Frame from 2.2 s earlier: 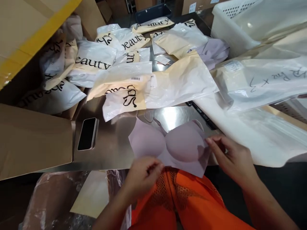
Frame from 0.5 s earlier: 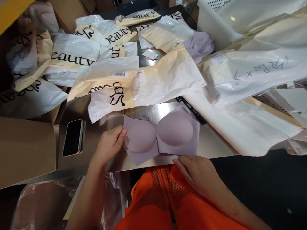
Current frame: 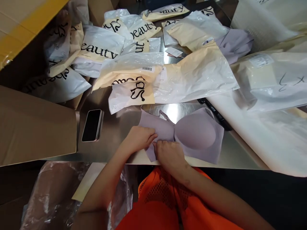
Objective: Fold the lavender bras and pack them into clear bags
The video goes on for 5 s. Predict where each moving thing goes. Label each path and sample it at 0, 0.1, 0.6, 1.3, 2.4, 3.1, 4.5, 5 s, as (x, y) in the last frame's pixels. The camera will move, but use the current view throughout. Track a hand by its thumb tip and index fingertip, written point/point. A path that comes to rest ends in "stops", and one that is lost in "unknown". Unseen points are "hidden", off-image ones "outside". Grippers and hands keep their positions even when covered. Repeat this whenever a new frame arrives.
left hand: (155, 135)/(148, 138) (154, 132)/(149, 136) (145, 121)/(138, 130) (167, 133)/(162, 136) (174, 157)/(173, 147) (193, 156)/(197, 146) (194, 159)/(196, 149) (195, 163)/(196, 153)
right hand: (157, 145)/(160, 150) (161, 149)/(159, 152) (169, 163)/(176, 172) (167, 151)/(168, 154) (216, 135)/(220, 146) (223, 141)/(226, 148) (194, 128)/(193, 131) (202, 123)/(200, 125)

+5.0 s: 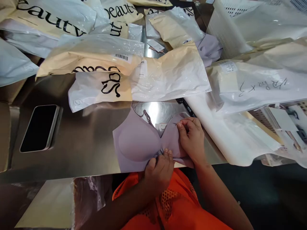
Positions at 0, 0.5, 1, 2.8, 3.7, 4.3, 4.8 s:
lavender bra: (156, 142) (159, 141) (159, 139) (159, 149) (157, 152) (157, 148) (158, 149)
small black thread snips: (179, 101) (179, 101) (179, 101) (178, 102) (188, 158) (181, 153) (180, 153)
left hand: (171, 163)/(172, 153) (159, 137)/(163, 132) (162, 140)/(164, 134) (163, 139)/(155, 142) (163, 139)/(152, 146) (164, 137)/(155, 144) (165, 137)/(157, 144)
right hand: (180, 123)/(178, 125) (177, 143)/(176, 136) (173, 143)/(173, 134) (179, 102)/(180, 102) (188, 162)/(185, 148) (180, 157)/(180, 146) (178, 157)/(179, 148)

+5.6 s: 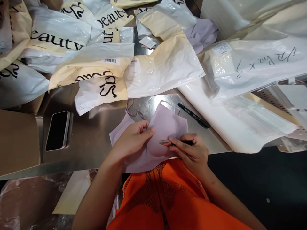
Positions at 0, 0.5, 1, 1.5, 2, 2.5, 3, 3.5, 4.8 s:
small black thread snips: (176, 142) (182, 141) (185, 143) (187, 143) (182, 143) (193, 137) (193, 134) (193, 133) (192, 109)
left hand: (156, 127)/(152, 135) (156, 128)/(152, 135) (155, 127)/(150, 137) (156, 127)/(151, 139) (156, 127)/(150, 138) (159, 130)/(154, 135) (157, 126)/(152, 135) (155, 127)/(154, 130) (144, 164)/(147, 157)
right hand: (172, 145)/(170, 138) (178, 143)/(176, 135) (183, 144)/(183, 135) (169, 147)/(183, 139) (166, 145)/(180, 140) (189, 140)/(192, 132) (191, 137)/(194, 130) (190, 136)/(193, 130) (178, 133)/(178, 121)

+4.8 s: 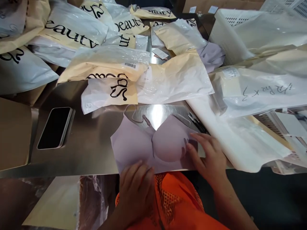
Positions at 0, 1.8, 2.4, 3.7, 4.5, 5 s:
lavender bra: (154, 146) (158, 146) (156, 150) hidden (119, 157) (131, 150)
right hand: (187, 146)/(188, 134) (186, 144)/(180, 131) (199, 142)/(201, 145) (190, 138)/(173, 120) (133, 172)/(128, 140) (131, 168)/(122, 152)

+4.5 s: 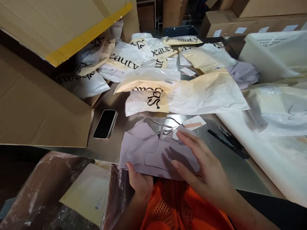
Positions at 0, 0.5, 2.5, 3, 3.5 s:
lavender bra: (158, 153) (164, 151) hidden hidden hidden
white and cream Sbeauty plastic bag: (207, 93) (207, 93) (171, 56) (188, 92) (191, 113)
left hand: (125, 160)/(134, 146) (155, 159)/(149, 149) outside/(173, 1) (227, 32)/(191, 44) (190, 134)/(186, 132)
right hand: (175, 165)/(174, 138) (164, 168)/(156, 151) unknown

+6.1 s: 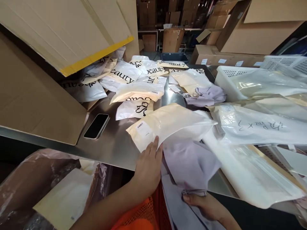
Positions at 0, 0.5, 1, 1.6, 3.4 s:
lavender bra: (188, 176) (184, 163) (180, 151) (183, 153) (183, 153)
white and cream Sbeauty plastic bag: (170, 127) (185, 144) (181, 137) (180, 144) (182, 155)
left hand: (152, 161)/(162, 144) (151, 178)/(165, 165) (153, 157)/(168, 133) (142, 166)/(141, 172) (131, 161)/(132, 174)

